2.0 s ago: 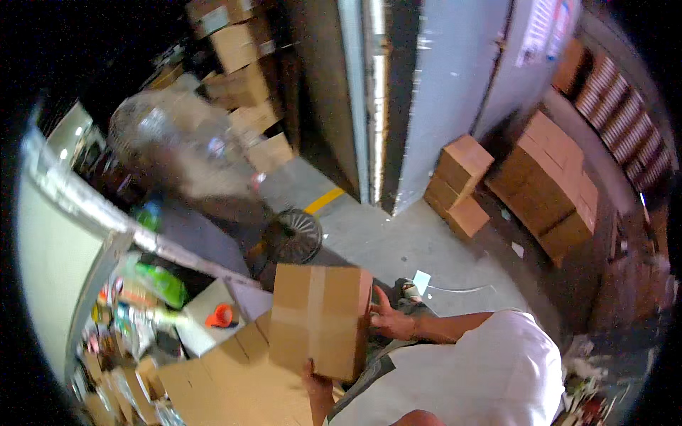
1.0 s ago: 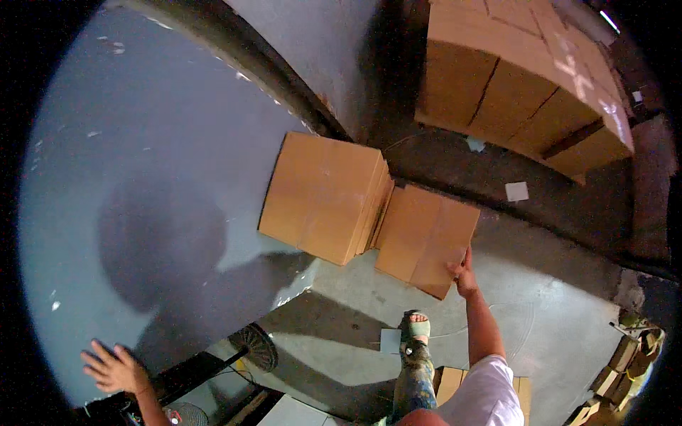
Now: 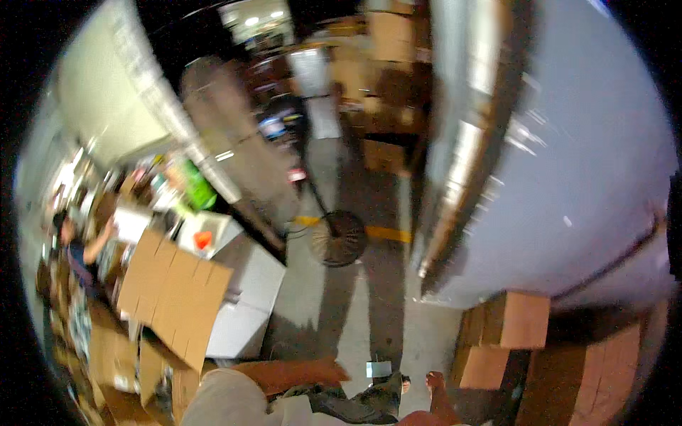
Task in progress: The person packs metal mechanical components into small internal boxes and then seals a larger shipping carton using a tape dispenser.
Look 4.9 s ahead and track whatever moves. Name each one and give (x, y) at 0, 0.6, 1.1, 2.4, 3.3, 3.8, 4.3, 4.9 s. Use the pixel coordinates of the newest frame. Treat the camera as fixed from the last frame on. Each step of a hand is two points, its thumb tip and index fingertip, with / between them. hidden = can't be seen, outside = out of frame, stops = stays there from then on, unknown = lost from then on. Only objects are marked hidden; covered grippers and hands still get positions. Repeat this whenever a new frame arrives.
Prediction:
bubble-wrapped metal parts: hidden hidden hidden (191, 395) (160, 352) (196, 333) (183, 324) (179, 314)
bubble-wrapped metal parts: hidden hidden hidden (175, 386) (173, 301) (168, 302) stops
left hand: (345, 383)/(350, 379) (197, 379)/(197, 379) (180, 404)/(182, 406) (192, 399)/(195, 403) (162, 352)/(162, 351) (200, 326)/(199, 327) (188, 323)/(187, 319) (186, 323)/(170, 312)
right hand: (427, 374)/(426, 371) (229, 303)/(231, 299) (188, 329)/(188, 327) (167, 392)/(172, 394) (172, 302)/(172, 299) (169, 294)/(164, 292) (164, 229)/(167, 228) (157, 216)/(157, 218)

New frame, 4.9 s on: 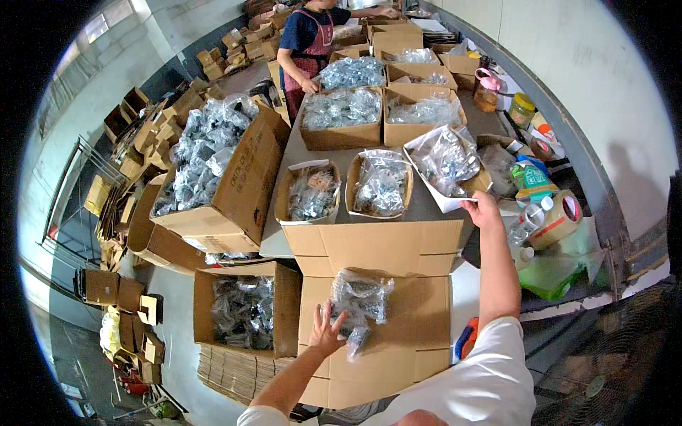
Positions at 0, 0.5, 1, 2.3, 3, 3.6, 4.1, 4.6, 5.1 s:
brown cardboard carton: (378, 314) (378, 314) (378, 314) (372, 327) (362, 315) (377, 321) (379, 329) (361, 336) (373, 331)
orange and blue tape dispenser: (467, 339) (467, 339) (467, 339) (467, 339) hidden hidden (485, 336) (358, 323) (351, 350)
small white cardboard tray: (448, 167) (459, 281) (390, 307) (417, 156) (430, 134) (441, 181) stops
clear bags of hardware: (448, 164) (461, 279) hidden hidden hidden hidden hidden hidden hidden
left hand: (346, 341)/(347, 311) (351, 331)/(345, 298) (354, 333)/(331, 296) (361, 312)/(352, 288) (359, 317)/(358, 296) (360, 317)/(360, 295) (371, 310)/(369, 283) (371, 276)/(378, 286) (383, 277)/(380, 272)
right hand: (472, 194)/(468, 194) (479, 330)/(488, 315) (401, 342)/(420, 332) (393, 328)/(403, 314) (443, 132)/(442, 132) (446, 209)/(451, 200) (467, 339)/(481, 335) (366, 335)/(383, 324) (367, 363)/(387, 352)

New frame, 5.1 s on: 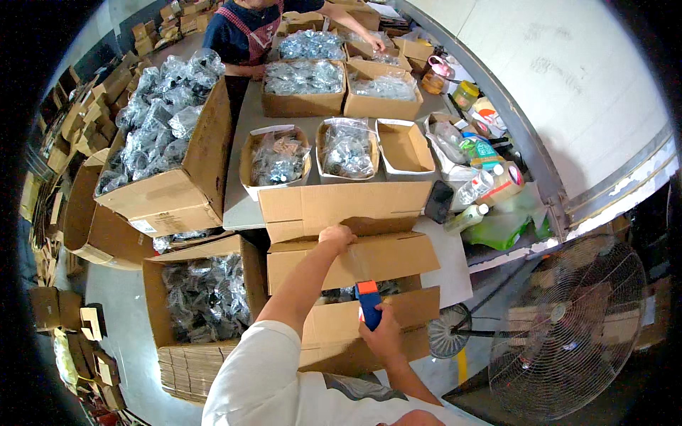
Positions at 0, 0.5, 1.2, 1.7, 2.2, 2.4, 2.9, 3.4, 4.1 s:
brown cardboard carton: (354, 293) (351, 302) (348, 296) (352, 294) (349, 283) (349, 277) (318, 287) (338, 297) (333, 305)
orange and blue tape dispenser: (369, 304) (373, 310) (366, 330) (370, 330) (381, 355) (358, 282) (262, 340) stops
left hand: (351, 240)/(346, 236) (354, 244)/(347, 241) (354, 323)/(350, 282) (354, 308)/(349, 275) (368, 318)/(366, 286) (364, 303)/(367, 283) (326, 296)/(323, 294) (312, 314)/(284, 320) (325, 291)/(298, 285)
right hand: (363, 323)/(380, 307) (363, 316)/(378, 300) (366, 308)/(374, 289) (363, 317)/(371, 298) (380, 338)/(381, 329) (373, 285)/(370, 268) (299, 243)/(298, 238) (306, 265)/(295, 259) (292, 257)/(313, 258)

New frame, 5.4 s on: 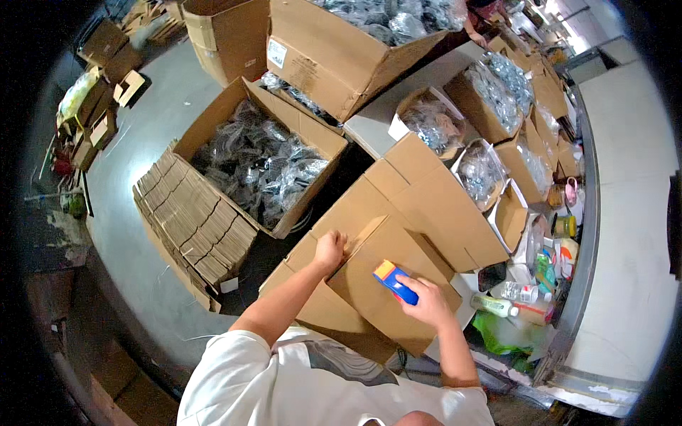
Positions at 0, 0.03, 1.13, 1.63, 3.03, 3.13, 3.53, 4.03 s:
brown cardboard carton: (384, 288) (384, 289) (414, 314) (420, 324) (413, 327) (416, 328) (429, 334) (421, 340)
orange and blue tape dispenser: (395, 282) (395, 282) (417, 314) (417, 314) (427, 316) (439, 317) (424, 308) (417, 308)
left hand: (348, 238)/(345, 240) (349, 241)/(345, 241) (404, 273)/(403, 263) (420, 281)/(411, 279) (400, 292)/(400, 290) (405, 294)/(405, 292) (401, 312)/(407, 306) (404, 342)/(407, 315)
right hand: (407, 302)/(403, 278) (407, 301)/(401, 277) (428, 306)/(429, 304) (394, 328)/(400, 327) (436, 324)/(438, 316) (448, 325)/(449, 320) (431, 314)/(436, 315) (432, 304)/(435, 308)

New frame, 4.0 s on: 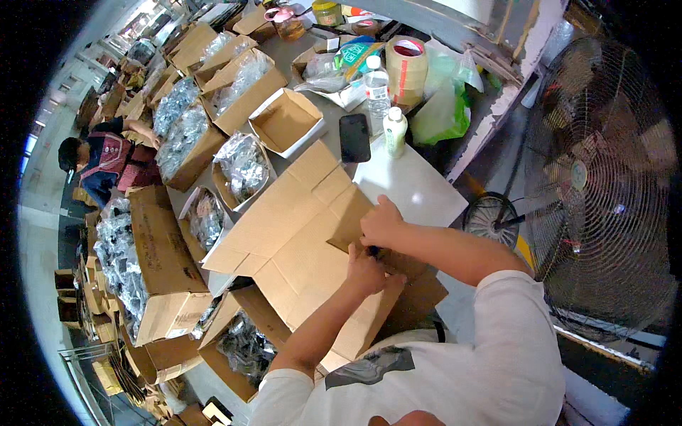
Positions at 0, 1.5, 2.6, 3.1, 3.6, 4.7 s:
brown cardboard carton: (368, 298) (494, 406) (515, 413) (507, 415) hidden hidden
orange and blue tape dispenser: (374, 249) hidden hidden (419, 212) stops
left hand: (404, 276)/(382, 260) (428, 365)/(435, 356) (471, 396)/(471, 386) (442, 386)/(443, 377) (309, 369)/(302, 366) (240, 336)/(229, 337)
right hand: (369, 234)/(378, 228) (465, 418)/(483, 408) (491, 410)/(487, 413) (484, 373)/(483, 372) (442, 331)/(441, 328) (267, 307)/(262, 297)

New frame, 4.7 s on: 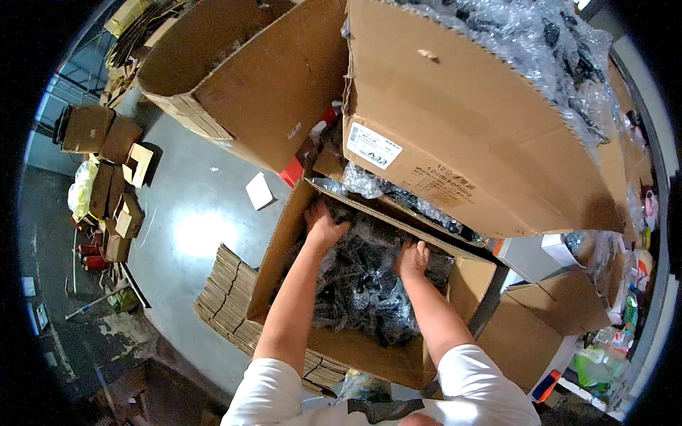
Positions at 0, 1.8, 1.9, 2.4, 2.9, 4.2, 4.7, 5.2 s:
brown cardboard carton: (538, 330) (538, 330) (538, 330) (538, 330) (538, 330) (538, 330) (538, 330) (510, 344)
small white cardboard tray: (605, 257) (605, 257) (605, 257) (605, 257) (604, 261) (575, 368) (544, 353) (597, 366)
bubble-wrapped metal parts: (332, 229) (377, 301) (429, 346) (481, 354) (478, 360) (504, 338) (505, 344) (498, 343)
bubble-wrapped metal parts: (413, 261) (522, 328) (519, 328) (529, 326) stops
clear bags of hardware: (605, 254) (605, 254) (605, 254) (605, 254) (605, 254) (583, 384) (576, 382) (567, 380)
left hand: (341, 227)/(322, 201) (378, 294)/(398, 298) (439, 359)/(447, 352) (472, 368)/(484, 361) (488, 360)/(485, 360) (499, 361)/(509, 331) (509, 348)/(507, 327) (450, 413)/(455, 407)
right hand: (406, 256)/(413, 242) (502, 368)/(511, 358) (509, 352)/(517, 343) (529, 369)/(538, 363) (610, 274)/(606, 266) (549, 400)/(553, 390) (510, 370)/(530, 372) (575, 395)/(581, 388)

